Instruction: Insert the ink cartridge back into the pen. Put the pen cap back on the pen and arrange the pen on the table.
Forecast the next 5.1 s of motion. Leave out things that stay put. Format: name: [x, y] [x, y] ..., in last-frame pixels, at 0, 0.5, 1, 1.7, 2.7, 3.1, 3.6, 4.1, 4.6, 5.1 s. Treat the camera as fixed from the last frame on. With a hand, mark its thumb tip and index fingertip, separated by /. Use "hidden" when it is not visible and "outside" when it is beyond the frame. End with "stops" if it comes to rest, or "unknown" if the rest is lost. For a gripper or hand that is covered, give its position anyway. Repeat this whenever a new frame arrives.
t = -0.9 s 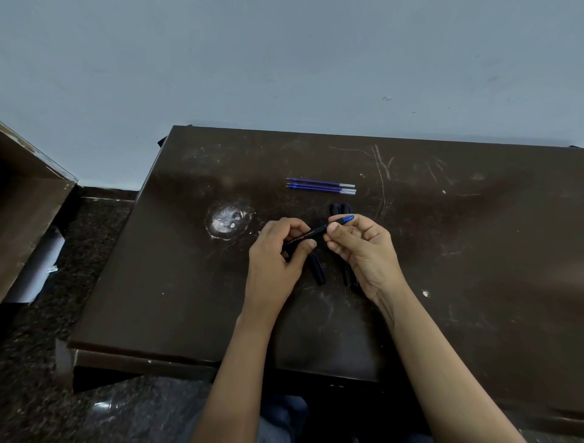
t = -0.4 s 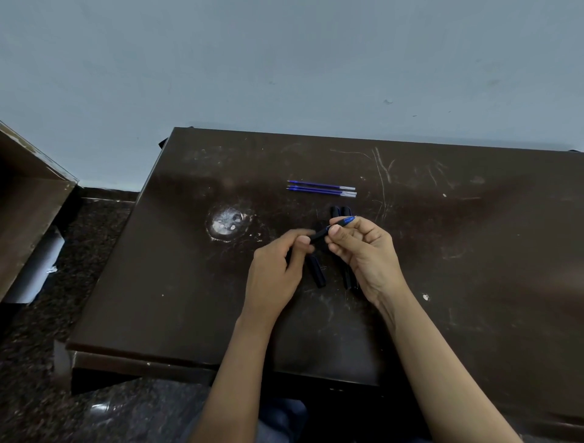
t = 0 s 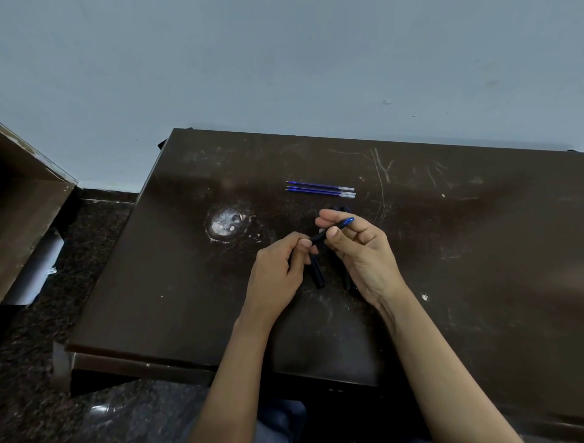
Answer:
dark pen with blue tip: [318, 237] [313, 235] [283, 223] [318, 235] [315, 231] [325, 232] [328, 239] [300, 234] [294, 234] [294, 236]
dark pen cap: [317, 272] [317, 272] [326, 252] [341, 221] [322, 217] [327, 219] [329, 217] [300, 215] [296, 213] [295, 213]
dark capped pen: [340, 253] [340, 253] [340, 253] [340, 253] [340, 253] [340, 253] [339, 247] [305, 241] [300, 241] [301, 244]
dark capped pen: [349, 251] [349, 251] [349, 251] [349, 251] [351, 249] [348, 244] [345, 242] [314, 238] [310, 238] [309, 244]
left hand: [307, 238]/[317, 250] [303, 238]/[307, 237] [277, 230]/[281, 224] [308, 243]/[312, 238] [308, 227]/[307, 228] [324, 229]/[316, 229] [330, 239]/[319, 218] [296, 234]/[290, 212] [292, 234]/[286, 213] [292, 224]/[282, 205]
right hand: [330, 230]/[323, 214] [323, 229]/[321, 229] [310, 254]/[309, 244] [345, 218]/[350, 209] [354, 239]/[360, 222] [348, 242]/[354, 221] [344, 244]/[350, 223] [312, 240]/[321, 218] [309, 239]/[319, 217] [332, 188]/[327, 172]

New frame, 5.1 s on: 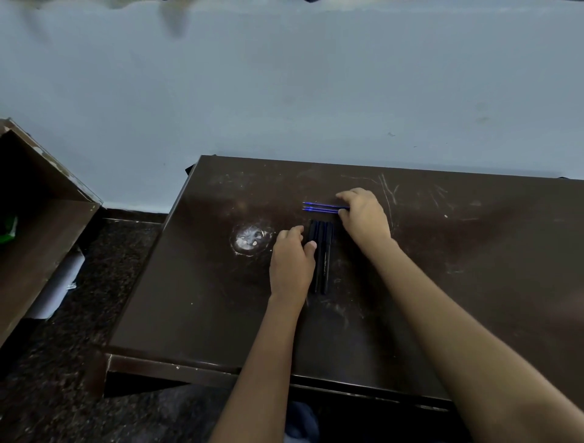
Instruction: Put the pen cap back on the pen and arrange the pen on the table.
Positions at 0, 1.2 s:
bunch of blue ink refills: [333, 208] [376, 254]
left hand: [310, 239]/[300, 222] [381, 286]/[378, 246]
right hand: [345, 208]/[340, 194] [380, 261]/[378, 259]

